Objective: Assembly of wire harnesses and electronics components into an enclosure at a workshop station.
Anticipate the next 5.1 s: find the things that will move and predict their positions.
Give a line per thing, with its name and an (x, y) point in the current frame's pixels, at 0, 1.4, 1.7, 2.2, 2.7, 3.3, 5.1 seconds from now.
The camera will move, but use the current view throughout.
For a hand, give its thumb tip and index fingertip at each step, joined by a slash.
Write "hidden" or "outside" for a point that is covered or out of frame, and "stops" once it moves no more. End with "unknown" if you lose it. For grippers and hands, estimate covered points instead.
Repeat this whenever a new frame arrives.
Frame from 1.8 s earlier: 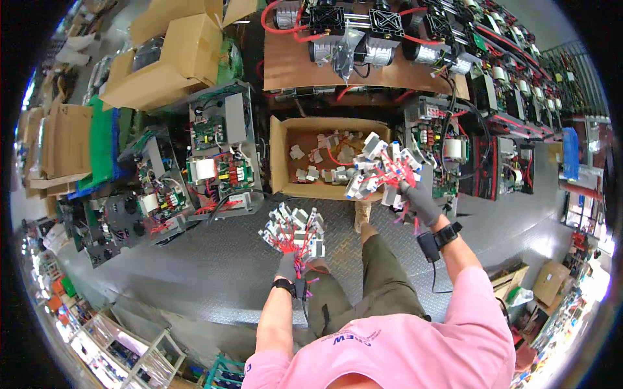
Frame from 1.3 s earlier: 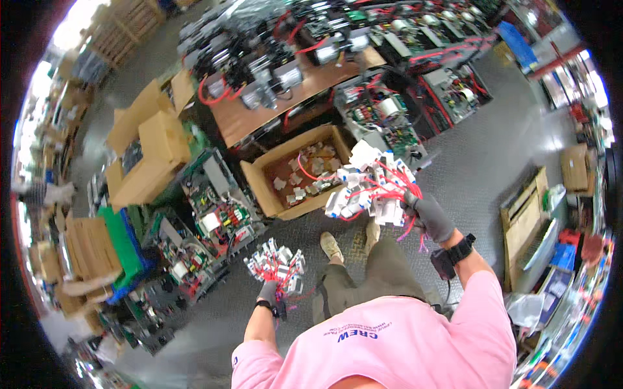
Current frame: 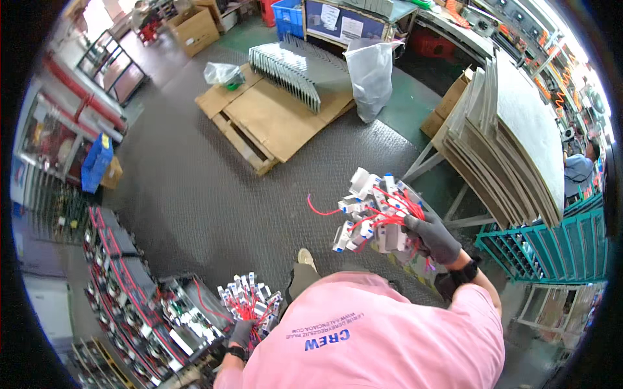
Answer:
large bundle of white circuit breakers with red wires: (249, 301) (306, 86) (309, 80) (318, 73) (340, 54) (376, 51) (367, 51)
large bundle of white circuit breakers with red wires: (380, 214) (390, 187) (390, 199) (374, 213) (362, 221) (366, 121) (379, 76)
left hand: (246, 318)/(247, 318) (274, 85)/(275, 91) (272, 71)/(280, 74) (294, 50)/(295, 52) (315, 41)/(317, 40) (360, 20)/(364, 15) (334, 38)/(339, 35)
right hand: (402, 218)/(397, 229) (403, 216)/(389, 219) (387, 228)/(376, 229) (361, 243)/(355, 240) (330, 253)/(328, 248) (360, 128)/(352, 137) (306, 209)/(310, 208)

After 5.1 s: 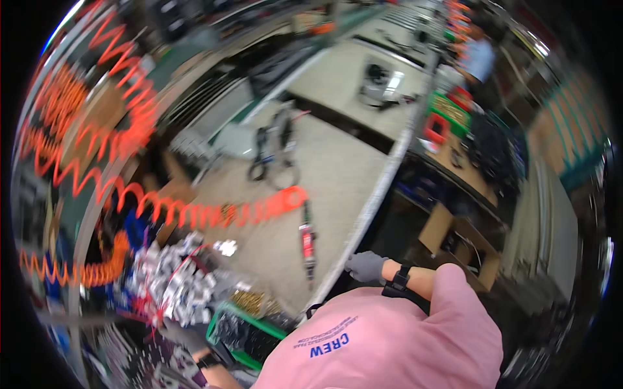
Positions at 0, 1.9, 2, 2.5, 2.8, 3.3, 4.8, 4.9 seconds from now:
left hand: (167, 318)/(163, 315) (548, 327)/(547, 327) (551, 325)/(549, 325) (578, 310)/(577, 309) (576, 297)/(574, 296) (573, 285)/(572, 285) (562, 284)/(562, 285) (562, 284)/(561, 285)
right hand: (352, 274)/(350, 271) (533, 354)/(531, 353) (536, 352)/(534, 352) (502, 365)/(499, 365) (554, 322)/(552, 323) (564, 296)/(562, 296) (556, 287)/(556, 287) (556, 286)/(556, 287)

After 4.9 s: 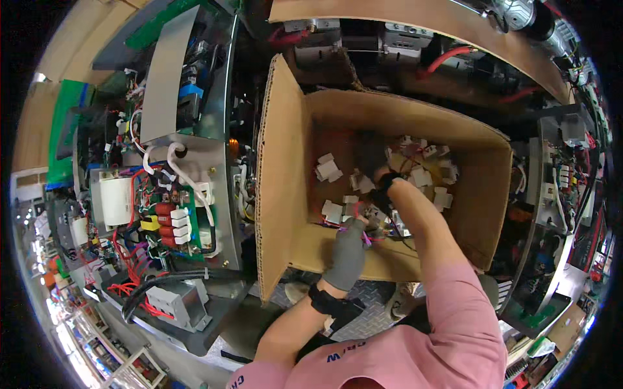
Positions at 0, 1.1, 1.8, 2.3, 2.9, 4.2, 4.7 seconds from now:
bunch of white circuit breakers with purple-tipped red wires: (362, 216) (360, 209) (362, 205) (347, 187) (345, 183) (348, 179) (358, 177)
left hand: (367, 224)/(372, 220) (361, 229)/(369, 234) (369, 211)/(372, 222) (337, 195)/(349, 202) (345, 195)/(356, 198) (349, 197)/(362, 206) (342, 191)/(356, 196)
right hand: (356, 144)/(356, 134) (390, 236)/(379, 214) (423, 187)/(422, 177) (422, 185)/(420, 180) (395, 213)/(401, 208) (367, 138)/(367, 130) (398, 201)/(399, 181)

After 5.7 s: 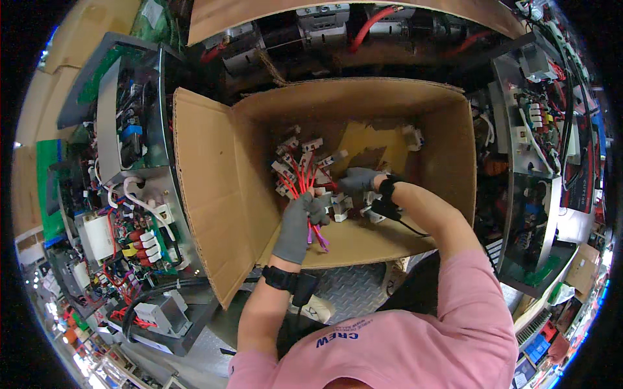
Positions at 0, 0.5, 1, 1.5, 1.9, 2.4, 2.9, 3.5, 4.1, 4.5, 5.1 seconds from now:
bunch of white circuit breakers with purple-tipped red wires: (304, 170) (287, 168) (290, 178) (299, 175) (302, 174) (296, 175) (297, 177) (300, 176) (298, 179) (305, 176) (303, 175)
left hand: (311, 189)/(319, 195) (266, 190)/(277, 191) (300, 189)/(308, 192) (303, 194)/(319, 189) (299, 188)/(311, 184) (296, 187)/(310, 187) (304, 190)/(317, 188) (306, 181)/(317, 180) (307, 195)/(315, 194) (317, 192)/(324, 188) (313, 194)/(320, 196)
right hand: (343, 191)/(344, 187) (367, 171)/(371, 175) (372, 137)/(365, 147) (329, 219)/(318, 197) (366, 188)/(359, 177) (397, 185)/(401, 183) (352, 156)/(355, 165) (336, 198)/(343, 198) (340, 187)/(331, 178) (399, 183)/(401, 182) (322, 202)/(323, 202)

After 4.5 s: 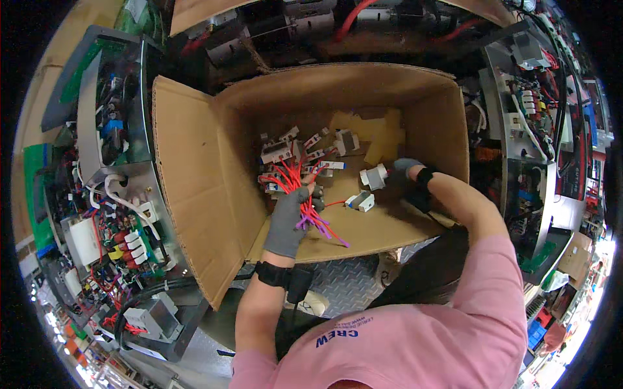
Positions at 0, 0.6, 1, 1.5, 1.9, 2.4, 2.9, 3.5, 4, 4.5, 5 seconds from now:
bunch of white circuit breakers with purple-tipped red wires: (294, 167) (292, 167) (293, 167) (300, 169) (298, 159) (202, 129) (202, 149) (202, 147) (214, 139) (152, 101) hidden
pair of white circuit breakers with red wires: (360, 201) (360, 201) (360, 201) (360, 201) (360, 201) (360, 201) (298, 202) (294, 209) (303, 187) (363, 165) hidden
left hand: (307, 183)/(314, 179) (303, 185)/(310, 187) (304, 187)/(310, 189) (310, 185)/(318, 184) (237, 189)/(260, 203) (55, 222)/(81, 247) (51, 215)/(73, 234) (65, 202)/(82, 215) (100, 186)/(123, 203) (84, 160)/(82, 183) unknown
right hand: (388, 174)/(390, 173) (312, 194)/(313, 194) (310, 196)/(310, 192) (326, 216)/(337, 209) (363, 186)/(368, 181) (319, 217)/(325, 209) (322, 216)/(327, 208) (285, 205)/(294, 193) (264, 203)/(260, 195) (358, 183)/(353, 175) (527, 220)/(515, 209)

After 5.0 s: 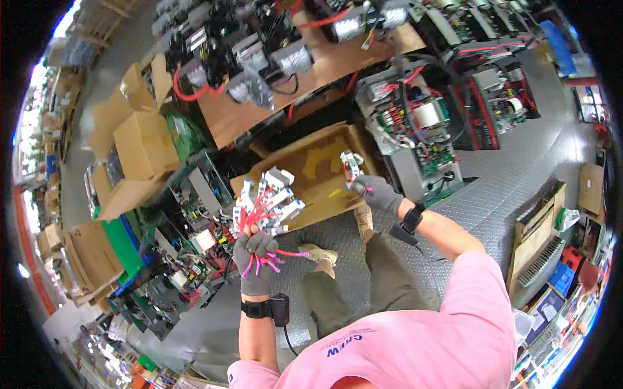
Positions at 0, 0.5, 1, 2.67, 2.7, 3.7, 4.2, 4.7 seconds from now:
bunch of white circuit breakers with purple-tipped red wires: (265, 206) (310, 242) (439, 279) (525, 354) (525, 355) (508, 366) (511, 365) (510, 372)
pair of white circuit breakers with red wires: (350, 165) (459, 282) (497, 375) (519, 376) (519, 377) outside stops
left hand: (245, 228)/(252, 230) (297, 254)/(296, 261) (431, 284)/(427, 293) (526, 351)/(527, 352) (526, 353)/(527, 353) (514, 363)/(514, 364) (516, 362)/(516, 363) (515, 369)/(515, 370)
right hand: (357, 188)/(354, 184) (432, 289)/(432, 282) (481, 359)/(479, 357) (510, 373)/(509, 371) (509, 375)/(508, 374) outside outside outside

